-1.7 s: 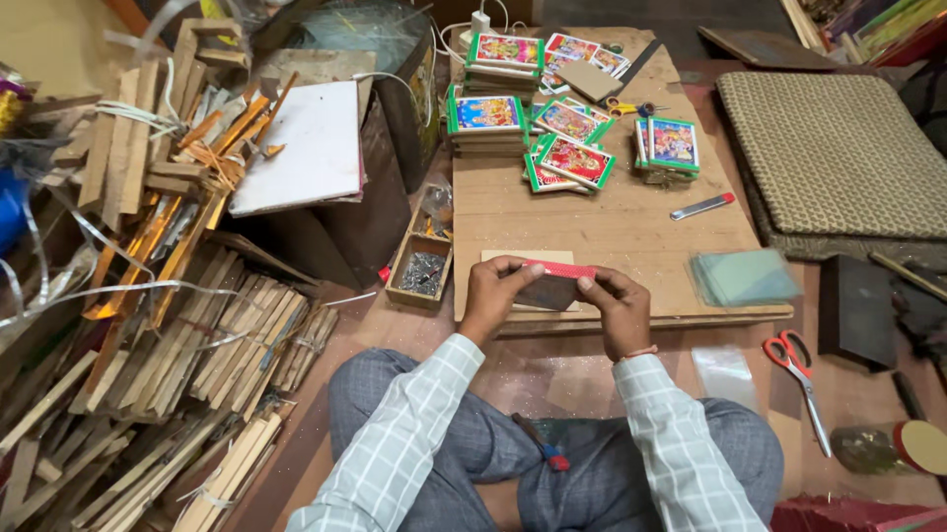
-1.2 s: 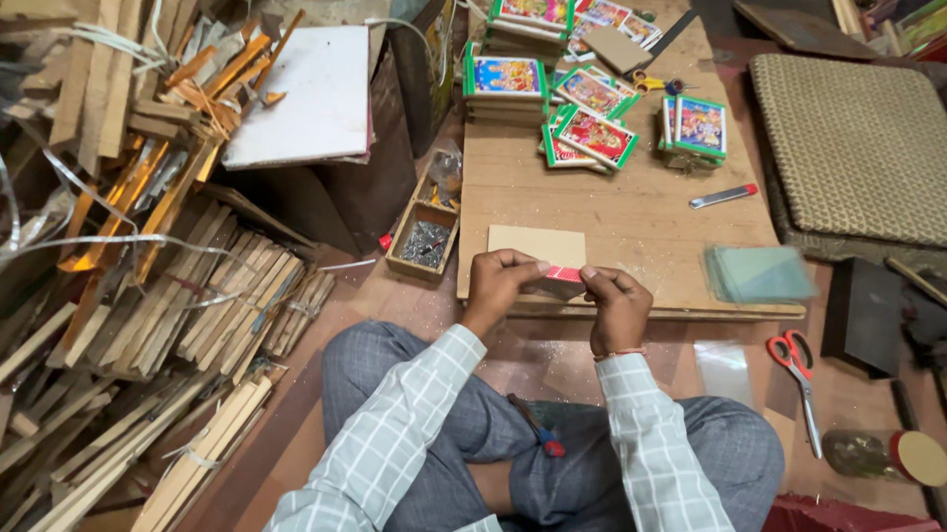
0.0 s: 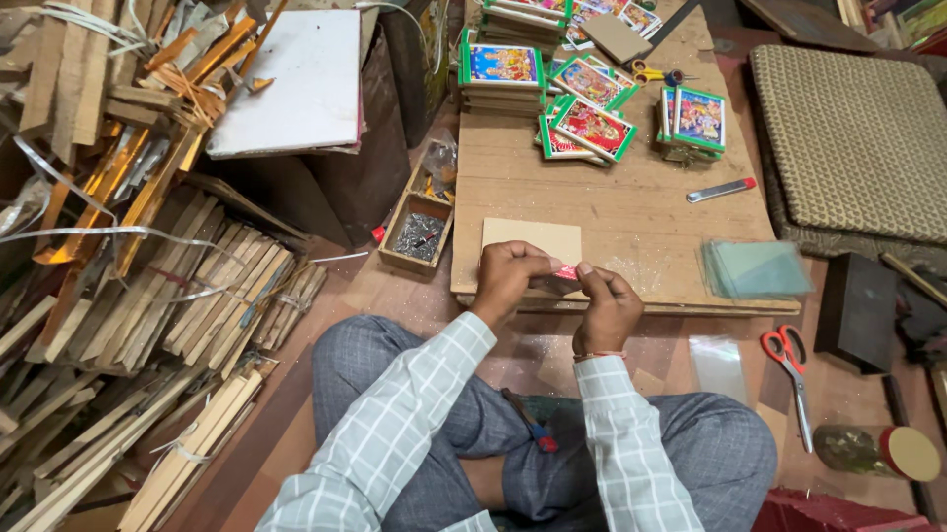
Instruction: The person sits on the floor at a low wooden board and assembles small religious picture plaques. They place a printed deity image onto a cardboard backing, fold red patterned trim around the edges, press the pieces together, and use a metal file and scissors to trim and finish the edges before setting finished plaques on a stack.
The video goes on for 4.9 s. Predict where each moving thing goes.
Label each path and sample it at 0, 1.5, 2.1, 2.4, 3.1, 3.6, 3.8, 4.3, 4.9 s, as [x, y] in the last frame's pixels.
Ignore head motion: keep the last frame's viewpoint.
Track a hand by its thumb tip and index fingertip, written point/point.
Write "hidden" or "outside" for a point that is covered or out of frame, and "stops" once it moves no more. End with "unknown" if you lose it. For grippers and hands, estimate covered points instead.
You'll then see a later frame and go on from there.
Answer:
red-trimmed deity plaque: [556, 281] [552, 266] [567, 301] [591, 327] [623, 417] [598, 433] [604, 450] [749, 470] outside
left hand: [551, 263]/[550, 264] [544, 260]/[538, 248] [599, 319]/[603, 309] [632, 409]/[640, 401] [649, 395]/[646, 382] [619, 379]/[614, 371] [626, 390]/[625, 380] [703, 425]/[705, 410] outside
right hand: [586, 269]/[585, 269] [571, 262]/[581, 252] [627, 299]/[632, 272] [691, 330]/[676, 302] [657, 413]/[664, 378] [652, 436]/[653, 425] [656, 456]/[653, 449] outside/[780, 523] outside/[761, 521]

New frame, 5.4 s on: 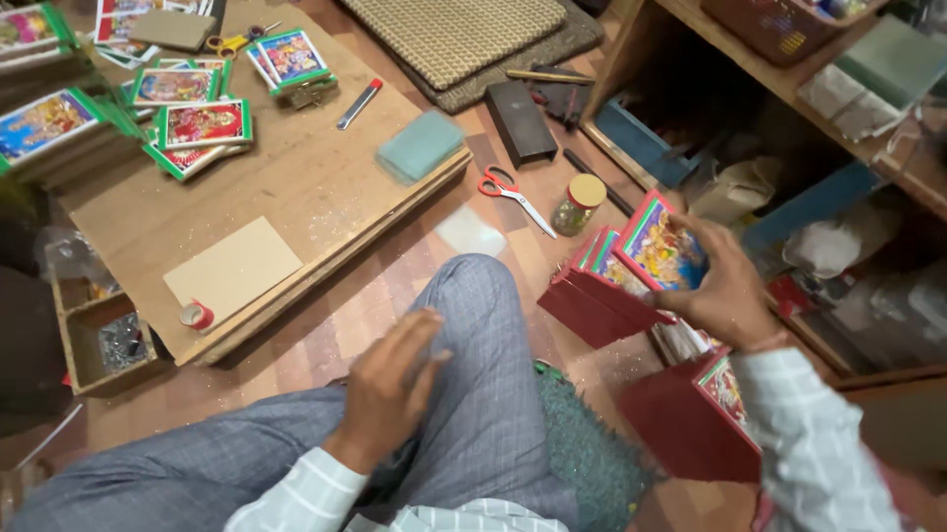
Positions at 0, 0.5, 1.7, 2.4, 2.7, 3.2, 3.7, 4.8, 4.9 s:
red-trimmed deity plaque: [664, 248] [624, 262] hidden hidden hidden hidden hidden [618, 261] [618, 261]
green-edged blue deity plaque: [41, 127] [41, 127] [36, 135] [48, 141] [127, 250] [259, 255] [266, 274] stops
left hand: [442, 356]/[436, 323] [342, 358]/[331, 322] [62, 182]/[12, 142] [4, 187]/outside [98, 278]/[106, 278] [208, 322]/[198, 302] [167, 318]/[166, 304] [294, 316]/[274, 269] [293, 316]/[273, 269]
right hand: [652, 305]/[675, 225] [635, 308]/[649, 231] [314, 234]/[316, 225] [315, 238]/[317, 230] [317, 223]/[319, 219] [328, 241]/[316, 229] [343, 250]/[344, 237] [482, 172]/[484, 176] [477, 169]/[481, 169]

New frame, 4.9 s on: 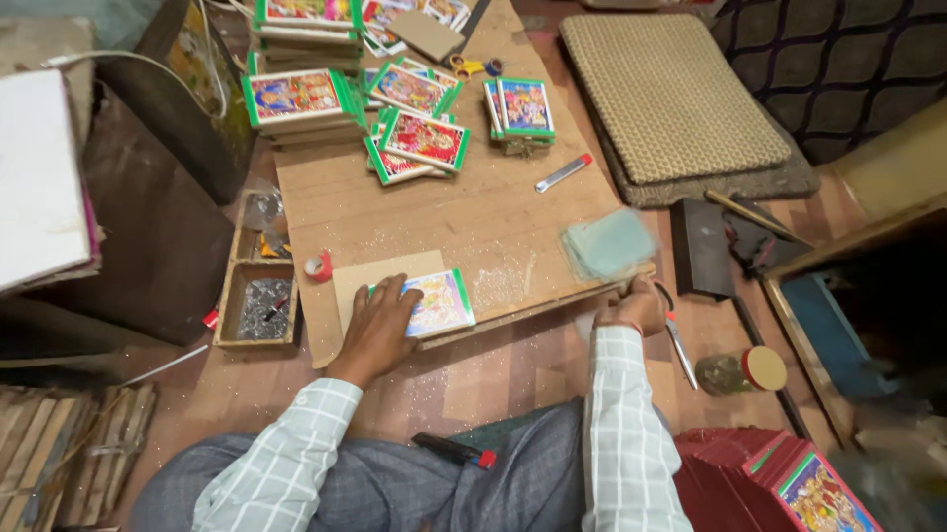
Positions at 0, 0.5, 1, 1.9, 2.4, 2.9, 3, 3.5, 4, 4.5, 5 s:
clear plastic cover sheet: [595, 328] [447, 346] hidden hidden hidden [421, 401] [399, 367] [394, 372] [389, 377] [407, 358] [424, 341]
left hand: [414, 345]/[417, 294] [419, 320]/[416, 290] [388, 338]/[440, 312] [381, 335]/[421, 313] [379, 340]/[424, 319] [349, 316]/[386, 290] [373, 322]/[371, 288] [364, 324]/[421, 302] [345, 313]/[397, 293] [344, 316]/[394, 295] [375, 329]/[378, 304]
right hand: [638, 274]/[644, 277] [504, 375]/[504, 374] [400, 403]/[409, 335] [382, 408]/[405, 335] [394, 351]/[413, 285] [468, 377]/[460, 366] [457, 384]/[456, 364] [366, 447]/[385, 359] [358, 496]/[376, 387] [374, 405]/[375, 338] [481, 345]/[477, 338]

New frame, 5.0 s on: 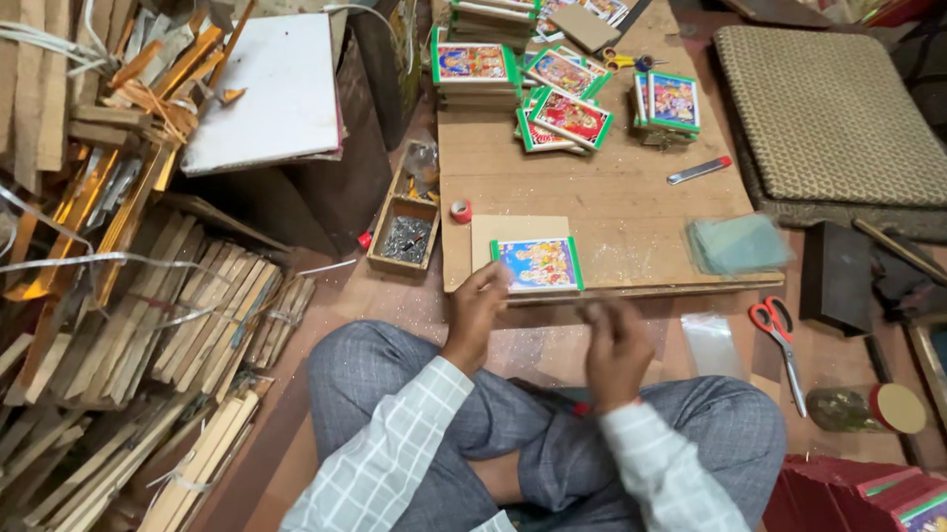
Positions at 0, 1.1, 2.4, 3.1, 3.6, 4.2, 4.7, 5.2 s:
roll of red patterned tape: [460, 211] [460, 211] [460, 211] [460, 211] [462, 205] [540, 317] [530, 320] [475, 309]
clear plastic cover sheet: [545, 296] [535, 268] stops
left hand: [501, 277]/[502, 261] [496, 304]/[501, 296] [492, 297]/[504, 259] [505, 287]/[499, 244] [458, 217]/[459, 204] [524, 333]/[527, 322] [532, 334]/[520, 335] [495, 322]/[473, 323]
right hand: [596, 312]/[594, 304] [572, 297]/[574, 282] [568, 296]/[573, 281] [568, 293]/[571, 280] [579, 300]/[570, 283] [569, 313]/[553, 306] [548, 325]/[547, 321] [577, 309]/[580, 311]

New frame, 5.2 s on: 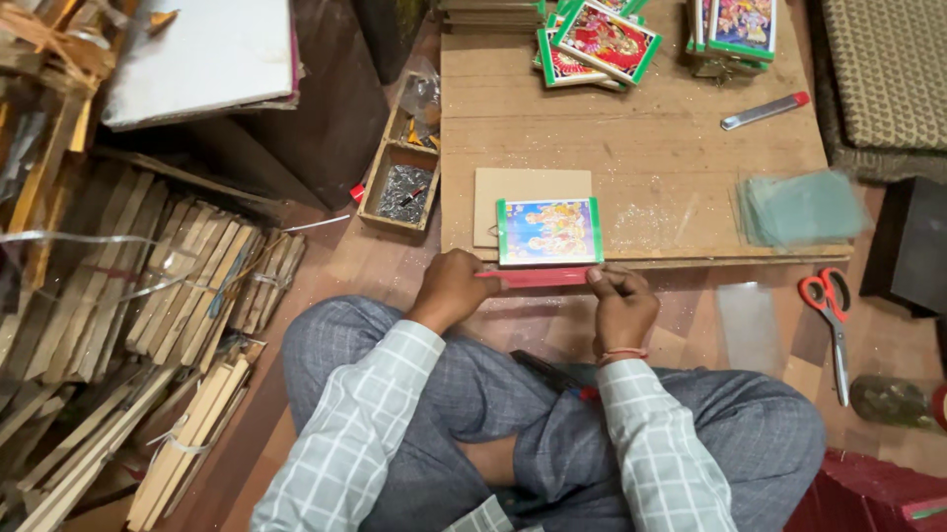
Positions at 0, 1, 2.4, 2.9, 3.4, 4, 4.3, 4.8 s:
left hand: [502, 285]/[478, 285] [504, 276]/[496, 276] [505, 273]/[498, 275] [513, 278]/[510, 284] [522, 277]/[516, 280] [527, 274]/[524, 282] [517, 271]/[519, 273] [548, 264]/[541, 225]
right hand: [596, 273]/[600, 275] [603, 273]/[606, 279] [603, 271]/[608, 278] [609, 267]/[617, 259] [622, 255]/[630, 247] [594, 293]/[577, 259] [606, 288]/[595, 255] [606, 285]/[592, 257]

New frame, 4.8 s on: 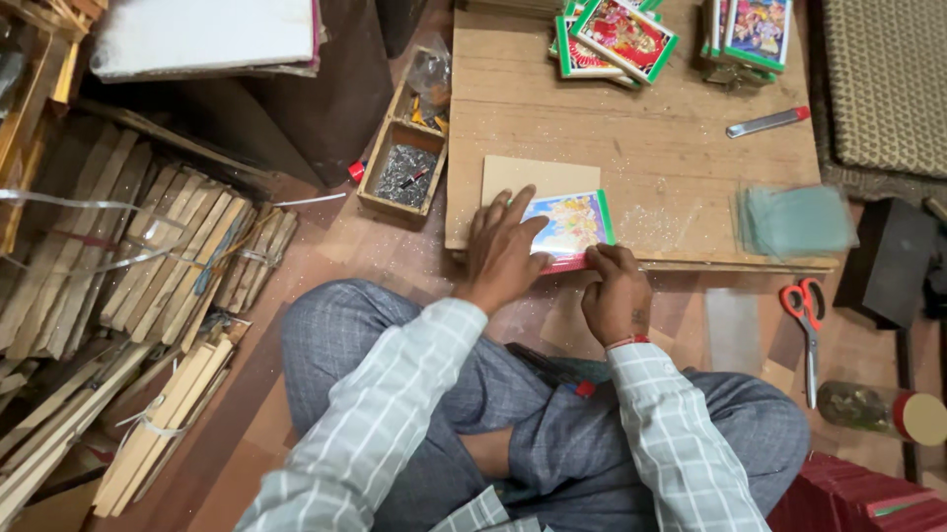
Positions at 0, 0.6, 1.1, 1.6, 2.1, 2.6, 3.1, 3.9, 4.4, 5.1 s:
green-edged blue deity plaque: [564, 231] [563, 230] [564, 227] [563, 225] [562, 228] [583, 216] [585, 228] [575, 231] [565, 230] [566, 232]
roll of red patterned tape: hidden [515, 289] [513, 288] [511, 287] [508, 287] [541, 297] [578, 309] [640, 252] hidden hidden
left hand: [547, 258]/[544, 218] [547, 267]/[543, 223] [547, 269]/[544, 224] [560, 264]/[552, 218] [525, 270]/[548, 217] [550, 269]/[546, 212] [573, 285]/[552, 218] [541, 198]/[542, 201] [542, 193]/[541, 205] [546, 224]/[560, 209]
right hand: [601, 282]/[589, 253] [588, 256]/[598, 229] [588, 259]/[599, 233] [584, 258]/[595, 234] [607, 259]/[595, 230] [623, 241]/[650, 196] [588, 262]/[589, 259] [628, 229]/[627, 231] [608, 243]/[608, 217] [577, 223]/[574, 211]

